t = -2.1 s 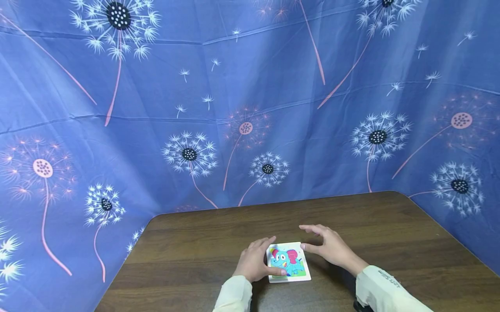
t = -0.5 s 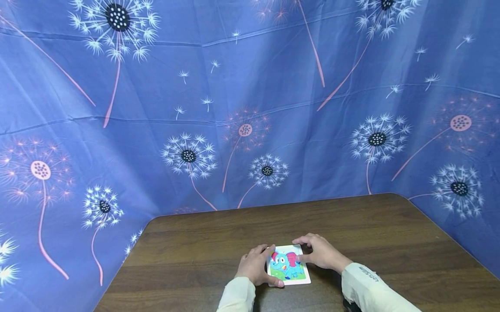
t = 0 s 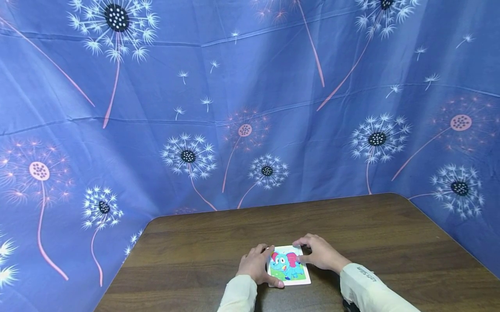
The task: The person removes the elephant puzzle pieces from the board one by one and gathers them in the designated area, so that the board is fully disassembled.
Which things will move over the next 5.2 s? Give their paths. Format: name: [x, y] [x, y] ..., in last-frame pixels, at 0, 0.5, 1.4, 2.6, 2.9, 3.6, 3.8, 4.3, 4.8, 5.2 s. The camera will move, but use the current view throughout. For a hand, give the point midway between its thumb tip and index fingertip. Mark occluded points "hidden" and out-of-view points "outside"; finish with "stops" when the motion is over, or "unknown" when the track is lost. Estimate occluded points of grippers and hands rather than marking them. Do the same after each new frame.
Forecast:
white and pink corner puzzle piece: [295, 252] [295, 252] [296, 252] [294, 251] [294, 251] [295, 252] [295, 252] [294, 248] [303, 243] [311, 244]
right hand: [299, 257] [300, 258] [301, 257] [302, 256] [302, 255] [302, 255] [302, 255] [301, 250] [311, 247] [319, 248]

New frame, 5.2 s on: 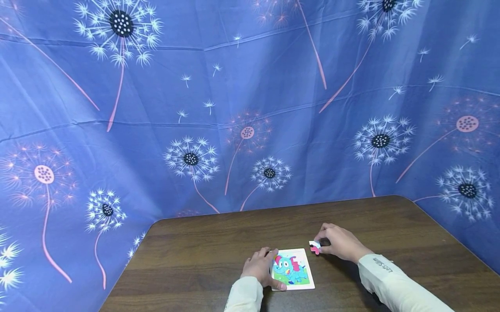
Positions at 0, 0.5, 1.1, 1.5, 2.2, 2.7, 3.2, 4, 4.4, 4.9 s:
right hand: [323, 251] [326, 251] [325, 250] [324, 250] [316, 252] [312, 260] [307, 267] [307, 271] stops

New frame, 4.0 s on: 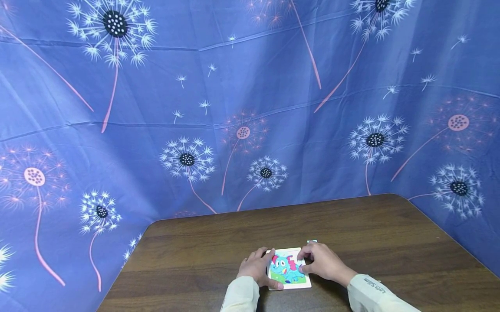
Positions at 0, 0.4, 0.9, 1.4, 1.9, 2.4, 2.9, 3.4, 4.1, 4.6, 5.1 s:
pink and blue puzzle piece: [297, 265] [297, 264] [296, 263] [296, 262] [296, 262] [303, 255] [312, 248] [321, 243] [329, 242] stops
right hand: [303, 270] [303, 270] [304, 271] [305, 270] [305, 270] [310, 260] [320, 253] [329, 247] [337, 245] stops

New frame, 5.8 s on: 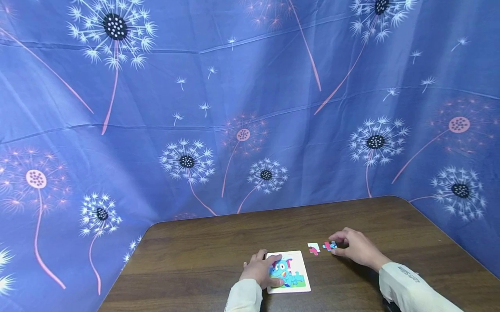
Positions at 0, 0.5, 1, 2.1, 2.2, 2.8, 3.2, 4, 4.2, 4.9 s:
right hand: [336, 250] [331, 257] [325, 265] [308, 282] [307, 283] [306, 285] [307, 286] [309, 282] stops

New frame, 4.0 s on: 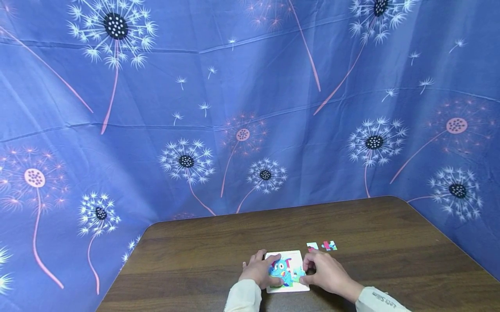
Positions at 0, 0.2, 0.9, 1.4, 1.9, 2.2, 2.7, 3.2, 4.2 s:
blue and green corner puzzle piece: [298, 275] [300, 272] [300, 273] [304, 270] [313, 258] [320, 253] [332, 247] [342, 242] [349, 243]
right hand: [309, 281] [307, 278] [308, 280] [312, 275] [321, 264] [328, 259] [341, 251] [351, 246] [359, 246]

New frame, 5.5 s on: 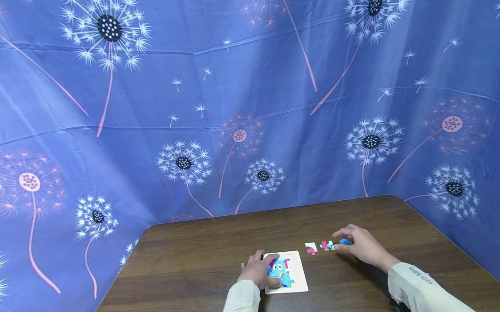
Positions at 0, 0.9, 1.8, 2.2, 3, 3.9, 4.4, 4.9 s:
right hand: [340, 245] [314, 251] [305, 257] [299, 259] [293, 264] [293, 266] [292, 265] [291, 262]

